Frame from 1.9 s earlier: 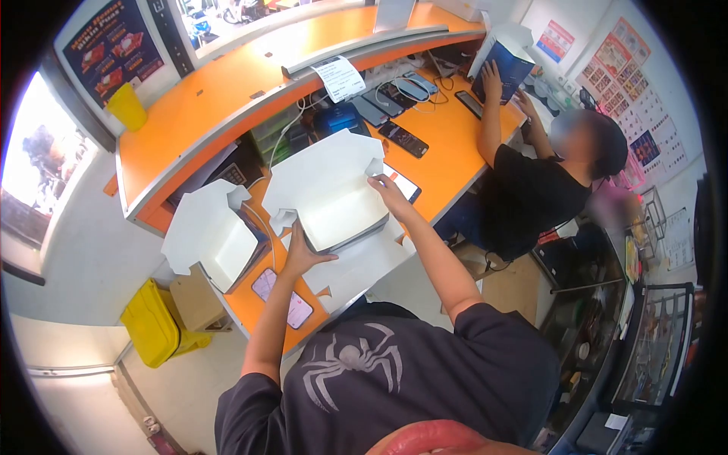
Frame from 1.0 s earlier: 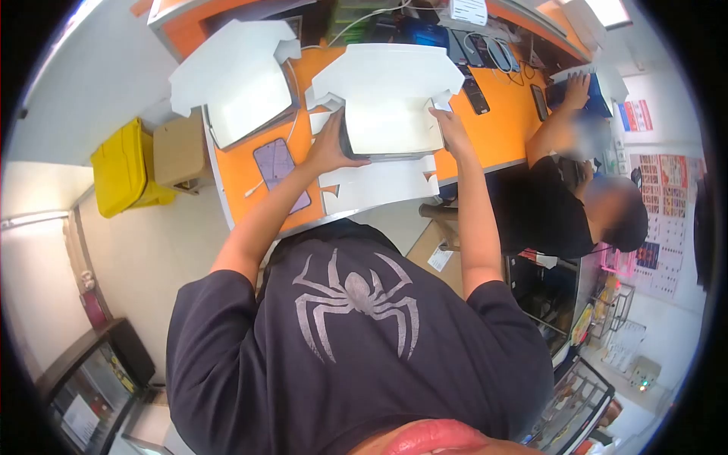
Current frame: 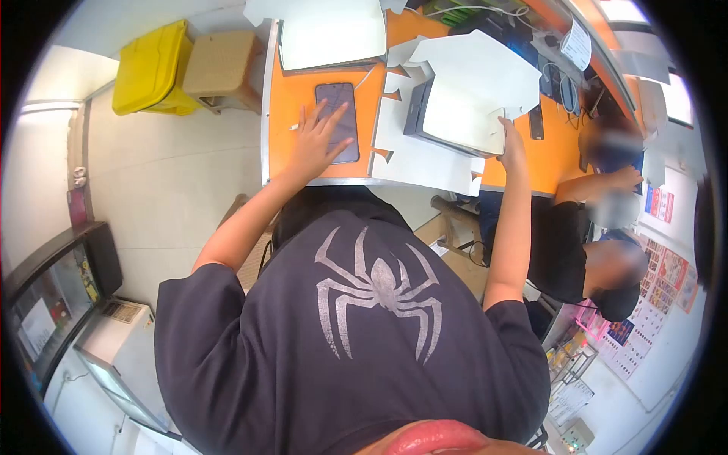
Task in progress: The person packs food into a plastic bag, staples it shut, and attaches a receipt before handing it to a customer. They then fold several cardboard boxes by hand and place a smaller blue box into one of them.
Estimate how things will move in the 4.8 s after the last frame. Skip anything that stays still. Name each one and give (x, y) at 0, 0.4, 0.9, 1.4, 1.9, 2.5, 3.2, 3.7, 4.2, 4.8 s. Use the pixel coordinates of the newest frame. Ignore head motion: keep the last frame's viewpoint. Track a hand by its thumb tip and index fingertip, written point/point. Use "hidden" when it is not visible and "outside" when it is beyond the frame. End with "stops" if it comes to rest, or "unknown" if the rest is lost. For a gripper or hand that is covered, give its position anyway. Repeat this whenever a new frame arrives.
nested blue and orange cardboard boxes with white insides: (469, 100) (470, 106) (492, 102) (501, 111) (532, 141) (543, 152) (549, 146) (510, 126) (497, 113) (524, 146)
left hand: (353, 140)/(347, 106) (404, 149)/(397, 91) (441, 129)/(427, 78) (463, 162)/(477, 109) (486, 166)/(518, 138) (483, 161)/(517, 138) (493, 153)/(507, 129) (430, 89)/(421, 79) (419, 83)/(409, 79) (451, 110)/(438, 81)
right hand: (501, 117)/(491, 119) (507, 119)/(491, 116) (504, 120)/(490, 114) (505, 126)/(492, 120) (488, 139)/(489, 124) (484, 168)/(489, 163) (493, 160)/(496, 153) (479, 136)/(492, 120) (480, 130)/(495, 111) (505, 123)/(504, 109)

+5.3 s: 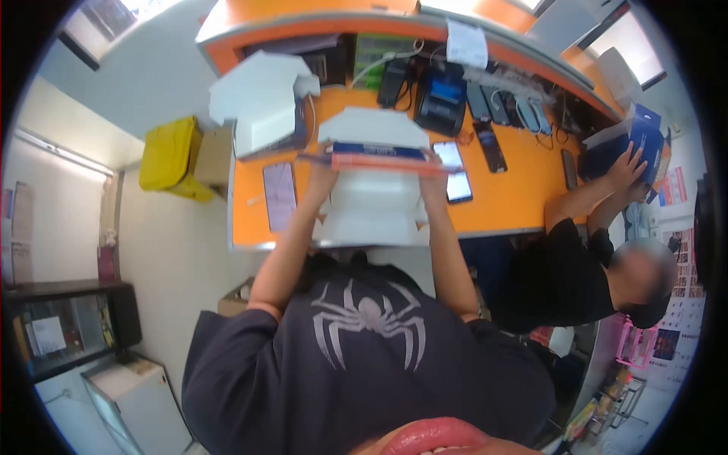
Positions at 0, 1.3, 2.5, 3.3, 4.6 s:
nested blue and orange cardboard boxes with white insides: (379, 168) (352, 161) (275, 158) stops
blue and orange cardboard box with white inside: (264, 108) (264, 108) (264, 108) (257, 112) (237, 144)
left hand: (346, 158)/(333, 140) (336, 172)/(332, 162) (263, 209)/(266, 193) (211, 160)/(221, 151) (182, 165)/(195, 153)
right hand: (421, 164)/(425, 152) (403, 179)/(417, 166) (279, 164)/(286, 153) (297, 123)/(298, 105) (283, 133)/(288, 130)

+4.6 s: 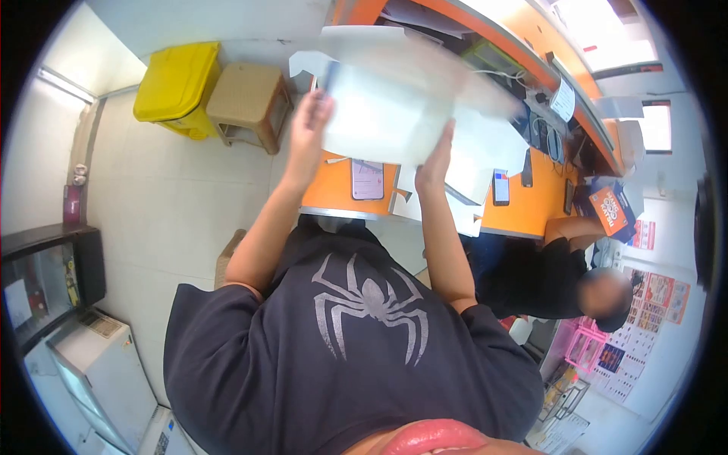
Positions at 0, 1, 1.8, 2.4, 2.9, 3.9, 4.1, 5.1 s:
nested blue and orange cardboard boxes with white insides: (480, 162) (480, 162) (480, 162) (480, 162) (489, 177) (478, 180) stops
blue and orange cardboard box with white inside: (389, 105) (316, 100) (420, 125) (504, 157) (489, 149) (476, 152) (475, 151) (470, 149)
left hand: (323, 103)/(327, 92) (242, 114)/(264, 100) (370, 111)/(371, 99) (468, 131)/(474, 129) (456, 138)/(455, 129) (456, 189)/(447, 127) stops
right hand: (456, 123)/(435, 112) (416, 101)/(385, 92) (482, 153)/(480, 135) (530, 189)/(524, 179) (520, 175)/(514, 167) (507, 168)/(494, 168) (506, 168)/(493, 168) (489, 170)/(485, 170)

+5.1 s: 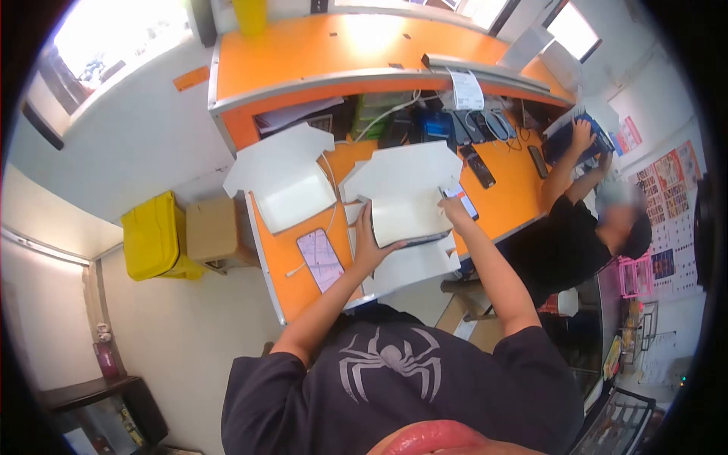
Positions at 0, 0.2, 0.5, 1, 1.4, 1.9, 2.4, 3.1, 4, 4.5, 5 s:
nested blue and orange cardboard boxes with white insides: (412, 239) (412, 242) (386, 239) (403, 237) (416, 239) (466, 236) (467, 238) (467, 239) (464, 240) (441, 238) (411, 240)
blue and orange cardboard box with white inside: (405, 199) (407, 201) (406, 193) (407, 192) (411, 196) (419, 193) (421, 192) (422, 193) (420, 194) (423, 197) (414, 193)
left hand: (406, 244)/(368, 203) (404, 244)/(367, 202) (435, 255)/(423, 210) (448, 236)/(449, 203) (446, 241)/(450, 204) (442, 242)/(456, 208) (440, 243)/(458, 209) (440, 243)/(459, 210) (436, 245)/(458, 210) (358, 244)/(345, 230) (326, 266)/(299, 242)
right hand: (436, 203)/(435, 204) (443, 195)/(434, 197) (446, 198)/(435, 199) (442, 207)/(439, 203) (448, 230)/(448, 226) (444, 246)/(447, 241) (444, 246)/(448, 243) (444, 249)/(448, 244) (443, 248)/(446, 243) (448, 224)/(453, 223) (445, 215)/(455, 209)

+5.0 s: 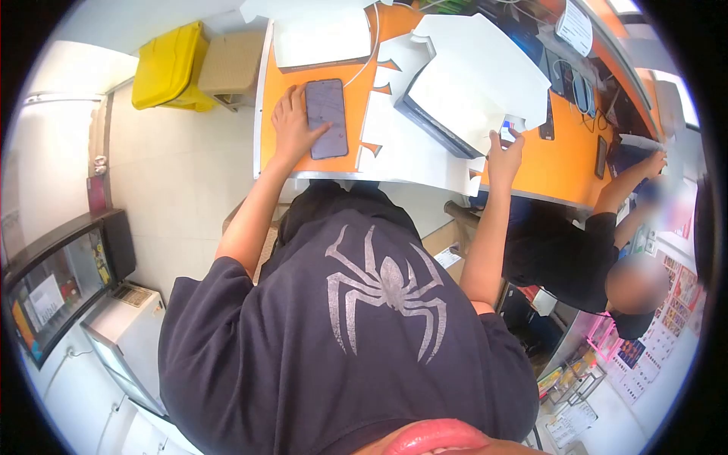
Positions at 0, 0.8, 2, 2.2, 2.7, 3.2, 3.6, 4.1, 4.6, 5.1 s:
nested blue and orange cardboard boxes with white insides: (439, 127) (448, 136) (450, 133) (446, 132) (448, 135) (445, 136) (444, 138) (436, 93) (477, 119) (483, 128)
blue and orange cardboard box with white inside: (466, 89) (465, 88) (467, 88) (464, 89) (468, 90) (466, 93) (466, 95) (476, 108) (504, 153) (495, 175)
left hand: (327, 123)/(304, 85) (430, 92)/(412, 79) (422, 72)/(424, 72) (420, 72)/(423, 73) (421, 71)/(424, 74) (421, 68)/(421, 66) (425, 70)/(423, 62) (450, 104)/(415, 72) (474, 155)/(436, 63) (470, 158)/(443, 69)
right hand: (490, 131)/(505, 133) (487, 126)/(495, 121) (488, 120)/(496, 123) (488, 121)/(496, 124) (487, 122)/(495, 126) (483, 120)/(494, 126) (487, 123)/(497, 124) (497, 121)/(500, 124) (512, 125)/(499, 113) (515, 154)/(503, 121)

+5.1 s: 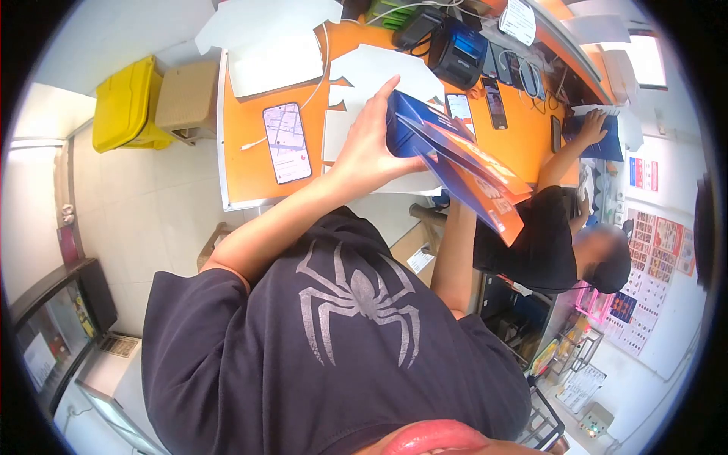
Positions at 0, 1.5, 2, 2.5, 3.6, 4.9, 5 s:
nested blue and orange cardboard boxes with white insides: (438, 131) (411, 127) (402, 112) (395, 104) (436, 123) (365, 117) (365, 118)
blue and orange cardboard box with white inside: (455, 173) (404, 151) (392, 156) (391, 109) (383, 102) (416, 124) (418, 126)
left hand: (430, 161)/(395, 82) (383, 124)/(372, 89) (361, 108)/(351, 96) (349, 87)/(337, 85) (352, 107)/(341, 109) (392, 126)/(361, 88) (390, 129)/(364, 92)
right hand: (471, 149)/(456, 121) (430, 141)/(436, 132) (439, 122)/(439, 110) (440, 102)/(444, 102) (432, 131)/(452, 118) (429, 142)/(433, 138) (428, 143)/(433, 140)

